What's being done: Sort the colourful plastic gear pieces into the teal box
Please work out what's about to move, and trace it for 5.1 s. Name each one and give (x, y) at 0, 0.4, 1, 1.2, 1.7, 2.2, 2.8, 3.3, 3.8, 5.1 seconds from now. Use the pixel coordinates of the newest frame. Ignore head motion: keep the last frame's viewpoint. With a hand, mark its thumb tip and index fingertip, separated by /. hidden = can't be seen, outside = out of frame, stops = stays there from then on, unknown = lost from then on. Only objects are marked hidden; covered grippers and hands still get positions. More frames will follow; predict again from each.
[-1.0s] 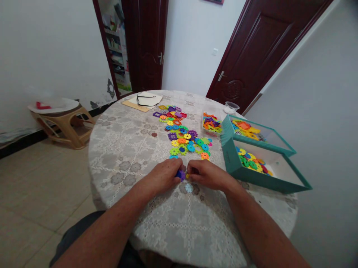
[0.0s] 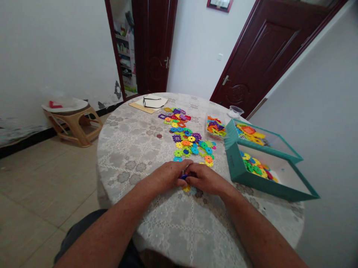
dark blue and purple gear bunch: (184, 177) (198, 168) (189, 183) (190, 181) (256, 150) hidden hidden hidden hidden hidden
light blue gear bunch: (178, 159) (178, 159) (178, 159) (178, 159) (178, 159) (187, 167) (188, 168) (185, 167) (183, 167) (190, 165)
left hand: (184, 183)/(191, 166) (185, 192)/(187, 181) (184, 186)/(187, 180) (187, 185)/(188, 178) (173, 167)/(176, 162) (178, 170)/(182, 171) (179, 171)/(182, 169) (174, 170)/(176, 168) (173, 170)/(177, 168) (180, 171)/(184, 165)
right hand: (189, 179)/(187, 179) (201, 173)/(202, 173) (196, 188)/(192, 189) (196, 185)/(194, 185) (256, 151)/(257, 149) (191, 175)/(189, 172) (192, 174)/(191, 171) (193, 181)/(191, 178) (190, 178)/(186, 175) (208, 180)/(203, 178)

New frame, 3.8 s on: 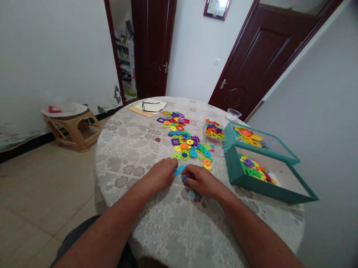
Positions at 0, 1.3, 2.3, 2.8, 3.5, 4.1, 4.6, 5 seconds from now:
light blue gear bunch: (180, 171) (186, 169) (183, 170) (183, 171) (201, 161) hidden hidden hidden
orange and yellow gear bunch: (207, 163) (207, 163) (207, 163) (207, 163) (206, 164) (205, 164) (192, 171) (195, 170)
left hand: (171, 175)/(176, 172) (178, 176)/(183, 169) (179, 174)/(181, 172) (179, 176)/(182, 171) (188, 172)/(185, 166) (181, 172)/(185, 165) (184, 181)/(185, 175) (184, 182)/(184, 175)
right hand: (188, 182)/(184, 179) (206, 183)/(201, 181) (185, 173)/(186, 172) (186, 175)/(186, 172) (200, 162)/(196, 159) (209, 160)/(210, 156) (191, 171)/(189, 166) (195, 169)/(193, 166)

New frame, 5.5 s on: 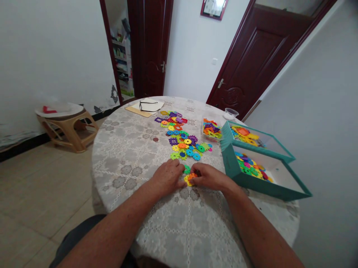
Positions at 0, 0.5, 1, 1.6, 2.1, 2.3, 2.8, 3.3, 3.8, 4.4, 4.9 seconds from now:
orange and yellow gear bunch: (190, 179) (190, 181) (189, 169) (190, 168) (231, 149) hidden hidden hidden hidden hidden hidden
blue and green gear bunch: (194, 154) (194, 154) (194, 154) (194, 154) (194, 154) (194, 154) (188, 163) (181, 172) (181, 174) (184, 177) (182, 177)
left hand: (184, 184)/(182, 174) (183, 183)/(181, 175) (178, 177)/(183, 173) (177, 177)/(183, 173) (176, 170)/(181, 166) (174, 167)/(179, 162) (175, 169)/(178, 161) (172, 175)/(177, 167) (173, 176)/(175, 170) (176, 178)/(181, 172) (174, 180)/(182, 172)
right hand: (193, 181)/(192, 178) (191, 182)/(190, 176) (188, 173)/(187, 168) (189, 172)/(188, 167) (229, 150)/(227, 144) (241, 149)/(241, 142) (192, 161)/(186, 153) (190, 169)/(183, 165) (190, 177)/(191, 175) (190, 182)/(187, 176) (185, 182)/(186, 178)

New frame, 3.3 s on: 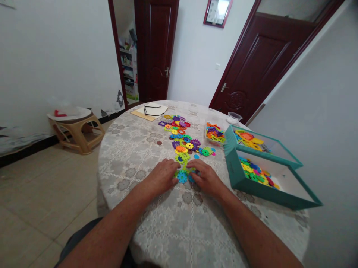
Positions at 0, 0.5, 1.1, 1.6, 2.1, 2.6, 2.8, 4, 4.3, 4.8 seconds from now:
blue and green gear bunch: (185, 176) (185, 178) (187, 181) (185, 181) (191, 181) (190, 180) (188, 181) (194, 171) (244, 152) hidden
left hand: (175, 179)/(180, 171) (176, 180)/(178, 174) (179, 182)/(184, 176) (178, 184)/(185, 176) (175, 183)/(181, 176) (174, 183)/(179, 177) (175, 183)/(180, 176) (182, 176)/(184, 176) (178, 172)/(180, 173) (178, 170)/(179, 172)
right hand: (193, 173)/(187, 169) (194, 181)/(194, 179) (193, 186)/(191, 180) (188, 186)/(190, 182) (196, 187)/(190, 180) (194, 184)/(190, 178) (193, 186)/(190, 180) (196, 173)/(194, 173) (239, 153)/(241, 151) (211, 157)/(210, 149)

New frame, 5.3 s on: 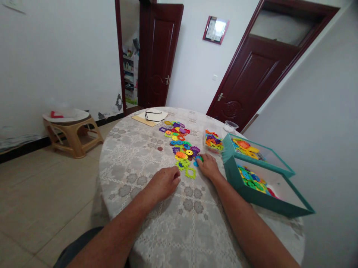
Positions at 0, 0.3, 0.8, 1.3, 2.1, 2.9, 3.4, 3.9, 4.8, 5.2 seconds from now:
green gear with small pink and blue pieces: (199, 159) (195, 176) (193, 185) (195, 183) (185, 170) (203, 172) (245, 168) hidden hidden hidden
lime green square pieces: (190, 173) (190, 173) (184, 186) (186, 185) (189, 183) (189, 183) (189, 183) (191, 184) (225, 157) hidden
left hand: (178, 179)/(179, 180) (178, 184)/(180, 182) (185, 194)/(189, 179) (190, 183)/(189, 183) (183, 169)/(181, 176) (190, 174)/(189, 178) (179, 171)/(183, 169) (181, 189)/(181, 181) (184, 175)/(187, 166) (172, 167)/(173, 162)
right hand: (199, 160)/(200, 156) (198, 172)/(194, 163) (204, 185)/(202, 182) (204, 184)/(202, 182) (202, 182)/(200, 179) (204, 174)/(205, 176) (239, 164)/(238, 158) (193, 190)/(192, 177) (229, 161)/(226, 150) (257, 144)/(260, 138)

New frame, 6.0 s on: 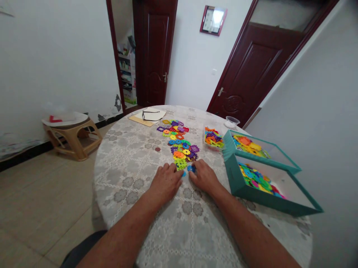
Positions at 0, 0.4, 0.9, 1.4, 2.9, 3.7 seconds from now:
blue gear and disc: (190, 168) (188, 174) (183, 181) (186, 172) (193, 164) hidden
left hand: (180, 181)/(183, 175) (179, 184)/(180, 182) (164, 169)/(167, 165) (158, 151)/(157, 145) (183, 164)/(181, 160) (179, 161)/(181, 160)
right hand: (191, 171)/(192, 168) (191, 176)/(190, 173) (185, 186)/(181, 181) (185, 177)/(181, 174) (191, 167)/(190, 165) (240, 178)/(236, 174)

